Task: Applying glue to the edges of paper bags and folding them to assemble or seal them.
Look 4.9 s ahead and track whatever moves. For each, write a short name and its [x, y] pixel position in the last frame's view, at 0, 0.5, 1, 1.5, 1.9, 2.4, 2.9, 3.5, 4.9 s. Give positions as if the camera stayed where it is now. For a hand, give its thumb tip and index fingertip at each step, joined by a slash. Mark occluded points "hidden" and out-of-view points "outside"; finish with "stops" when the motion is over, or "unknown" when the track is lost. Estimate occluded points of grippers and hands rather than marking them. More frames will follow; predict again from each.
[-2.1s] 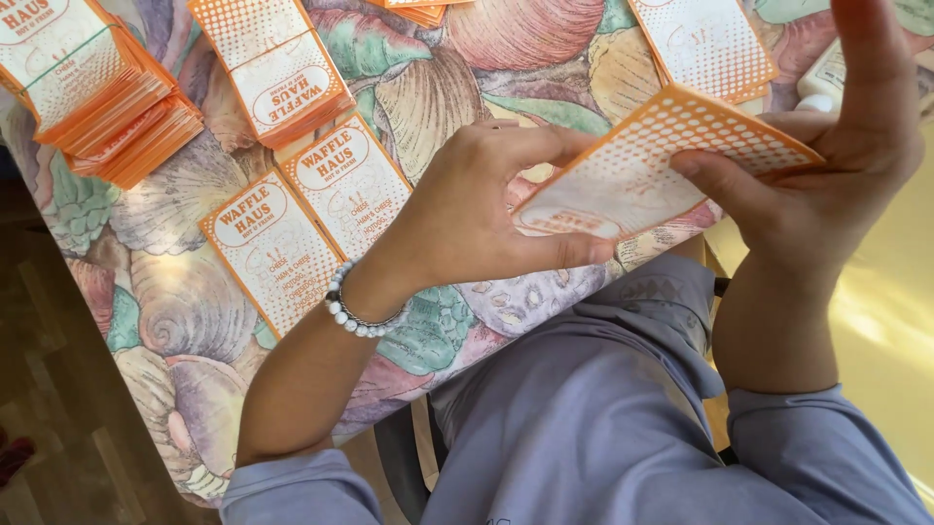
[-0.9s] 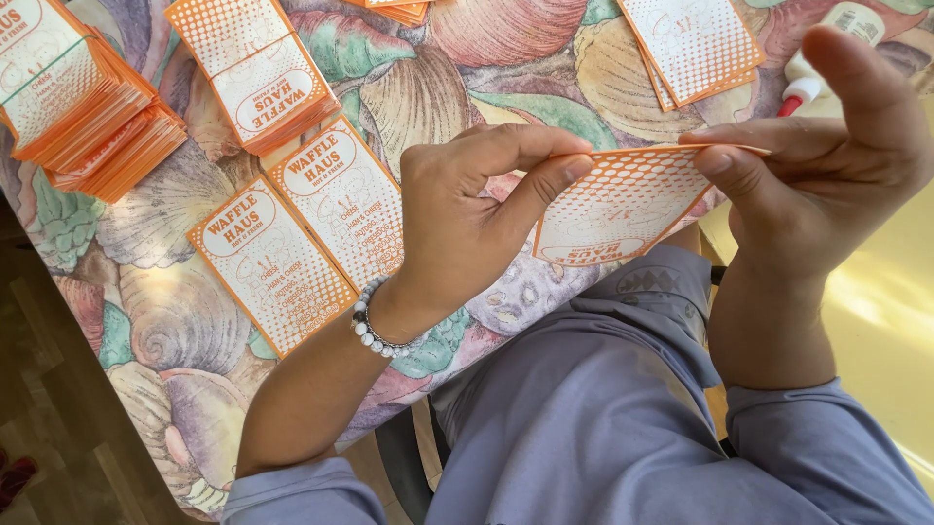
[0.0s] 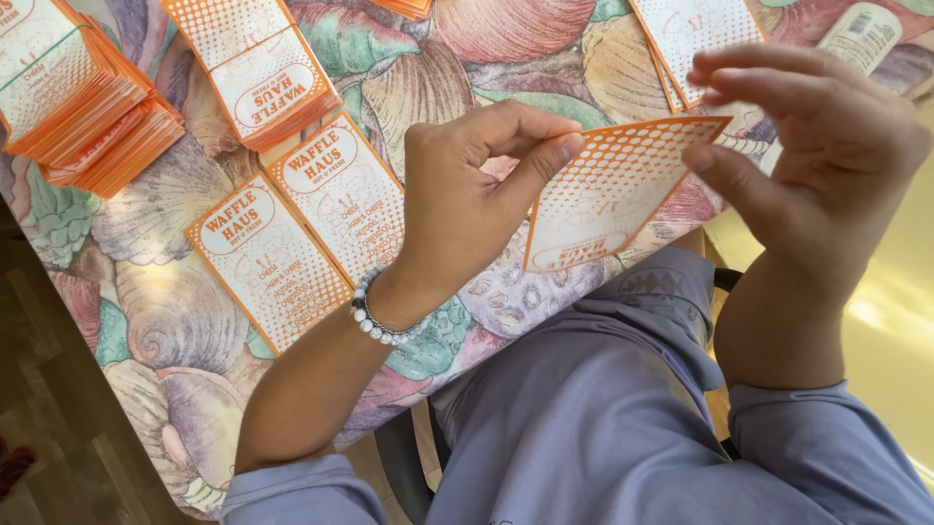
orange and white Waffle Haus paper bag: [610, 190] [622, 161] [613, 204] [636, 179] [639, 178] [638, 177] [640, 176] [578, 208] [580, 204]
left hand: [576, 139]/[572, 138] [569, 131]/[566, 134] [604, 174]/[585, 125] [582, 133]/[567, 101] [569, 121]/[560, 116] [567, 121]/[561, 118] [559, 132]/[553, 132] [536, 278]/[527, 200] [518, 311]/[513, 230]
right hand: [687, 129]/[728, 67] [657, 150]/[694, 105] [662, 221]/[696, 69] [717, 144]/[862, 30] [748, 131]/[909, 32] [753, 122]/[902, 29] [732, 107]/[859, 25] [574, 150]/[559, 132] [639, 134]/[607, 131]

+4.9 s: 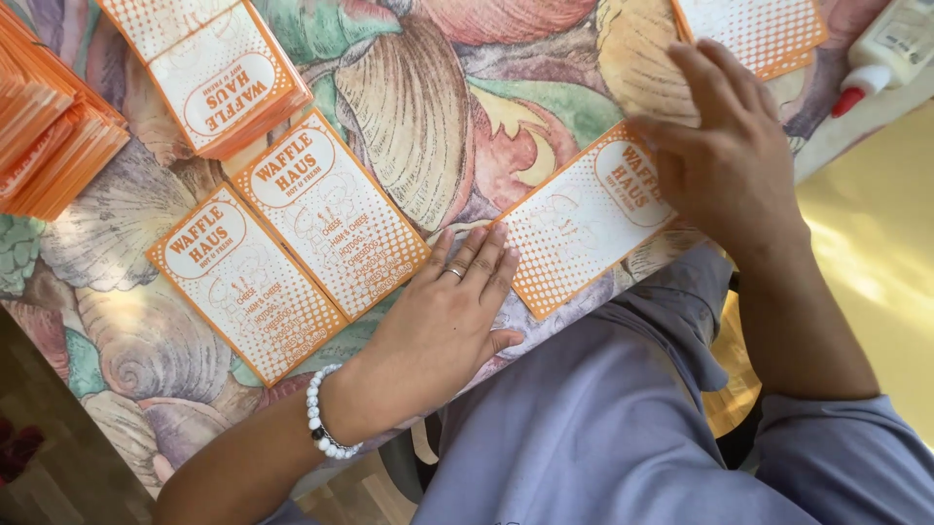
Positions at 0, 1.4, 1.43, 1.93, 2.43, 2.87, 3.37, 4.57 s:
orange and white Waffle Haus paper bag: [591, 216] [755, 7] stops
orange and white Waffle Haus paper bag: [331, 214] [331, 223] [332, 223] [503, 152] [585, 149] [555, 126] [555, 148] [560, 132]
white glue bottle with red tip: [896, 41] [896, 41] [896, 41] [896, 41] [896, 41] [896, 41] [912, 18] [931, 44]
left hand: [524, 338]/[518, 250] [397, 282]/[398, 253] [395, 281]/[400, 250] [550, 198]/[563, 157] [567, 182]/[596, 147] [537, 231]/[553, 176] [531, 242]/[555, 191] [566, 229]/[599, 171]
right hand: [663, 139]/[625, 136] [751, 44]/outside [735, 65]/outside [600, 205]/[578, 152] [601, 174]/[608, 165] [650, 126]/[654, 104] outside [911, 29]/outside

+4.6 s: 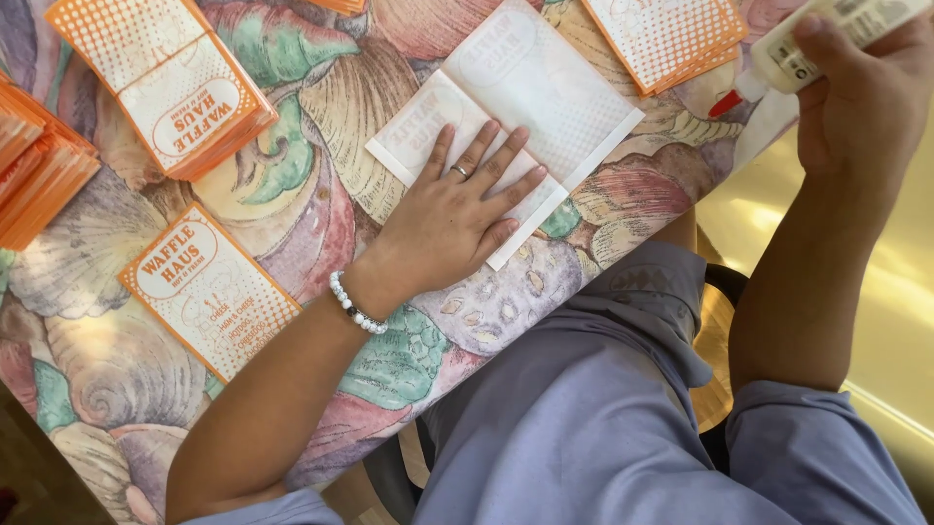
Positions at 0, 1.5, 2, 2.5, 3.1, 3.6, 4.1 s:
white glue bottle with red tip: [832, 32] [568, 251] [574, 251] [589, 228] [643, 174] [660, 171] [652, 174]
left hand: [524, 222]/[549, 165] [483, 251]/[534, 198] stops
right hand: [811, 20]/[833, 14] [560, 249]/[635, 242] [563, 252]/[637, 247] [579, 220]/[638, 213] [630, 166]/[670, 175] [650, 163]/[696, 171] [647, 161]/[692, 171]

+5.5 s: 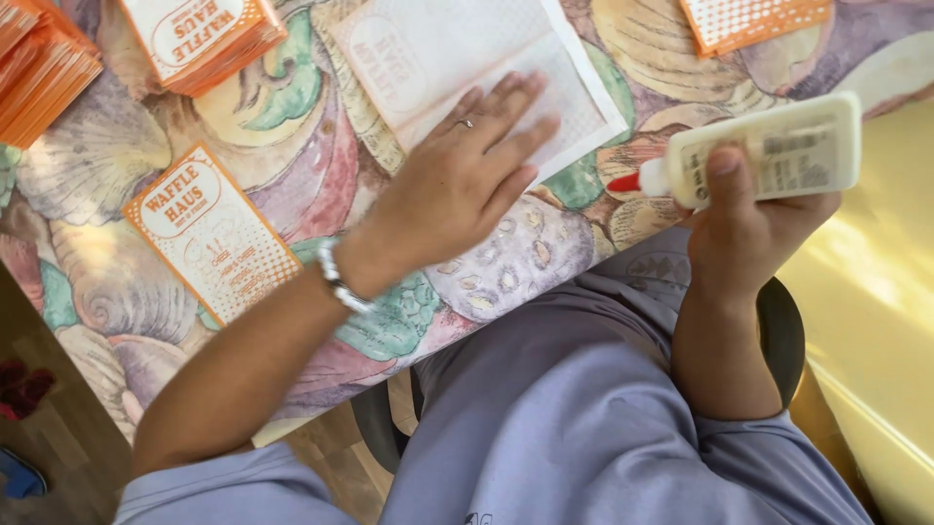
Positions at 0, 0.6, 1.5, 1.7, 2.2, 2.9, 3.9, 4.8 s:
orange and white Waffle Haus paper bag: [482, 80] [460, 89] [455, 88] [455, 92] [456, 97] [459, 93] stops
white glue bottle with red tip: [756, 153] [399, 193] [189, 206] [215, 216] [258, 219] [257, 174] [346, 148] [372, 109]
left hand: [527, 154]/[540, 91] [460, 216]/[488, 155] [457, 209]/[485, 158] [453, 210]/[484, 159] stops
right hand: [720, 145]/[737, 147] [550, 184]/[613, 174] [538, 180]/[579, 178] [513, 197]/[546, 190] [502, 208]/[528, 199] [589, 156]/[643, 152] [641, 134]/[694, 140] [677, 95]/[722, 108]

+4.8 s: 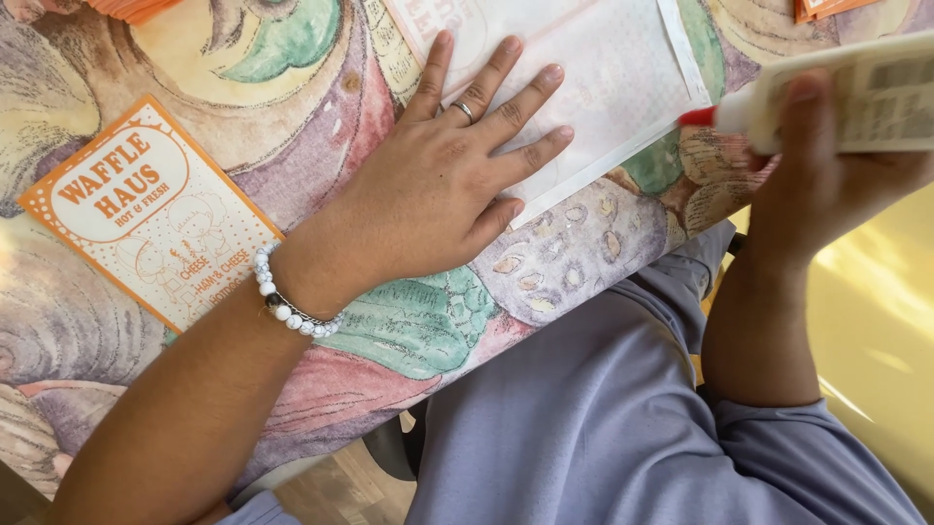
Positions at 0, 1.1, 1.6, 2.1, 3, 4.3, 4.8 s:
orange and white Waffle Haus paper bag: [552, 44] [557, 52] [561, 58] [581, 65] [591, 136] [838, 201] [800, 210]
white glue bottle with red tip: [846, 99] hidden outside stops
left hand: [517, 202]/[570, 134] [551, 212]/[589, 156] [555, 212]/[570, 174] [538, 210]/[564, 182] [545, 193]/[574, 123] [741, 255]/[726, 151] [737, 228]/[741, 186]

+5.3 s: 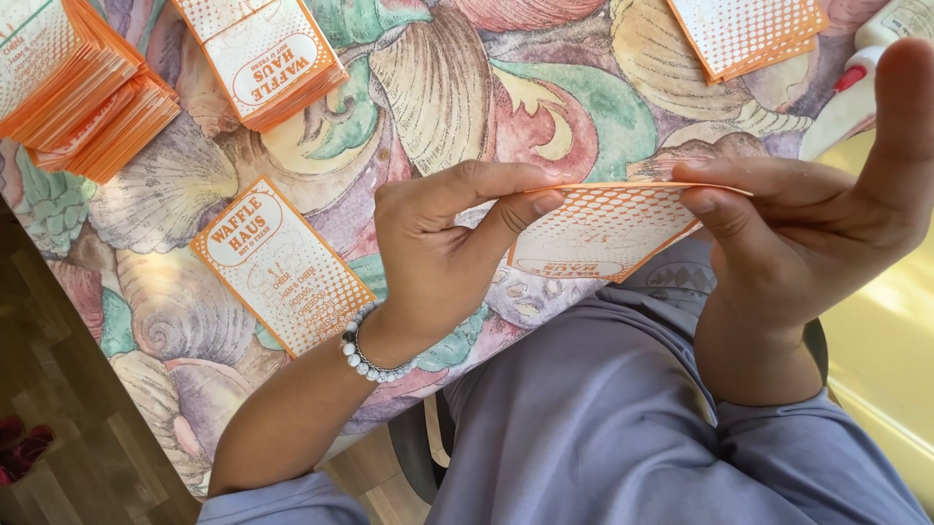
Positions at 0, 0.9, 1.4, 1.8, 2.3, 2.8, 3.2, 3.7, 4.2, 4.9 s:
orange and white Waffle Haus paper bag: [613, 227] [595, 176] [607, 225] [631, 188] [636, 189] [625, 188] [600, 193] [602, 185] [598, 184] [640, 227]
left hand: [555, 194]/[548, 181] [531, 175]/[524, 163] [577, 198]/[574, 177] [548, 168]/[545, 158] [550, 170]/[545, 158] [540, 154]/[545, 159] [532, 238]/[539, 183] [547, 276]/[538, 200] [532, 262]/[537, 201] [576, 311]/[592, 254]
right hand: [696, 180]/[904, 71] [643, 165]/[672, 116] [645, 241]/[680, 99] [744, 172]/[852, 73] [751, 163]/[865, 90] [736, 113]/[754, 94] [612, 152]/[594, 143] [644, 151]/[601, 144] [643, 151]/[589, 146] [648, 270]/[728, 181]

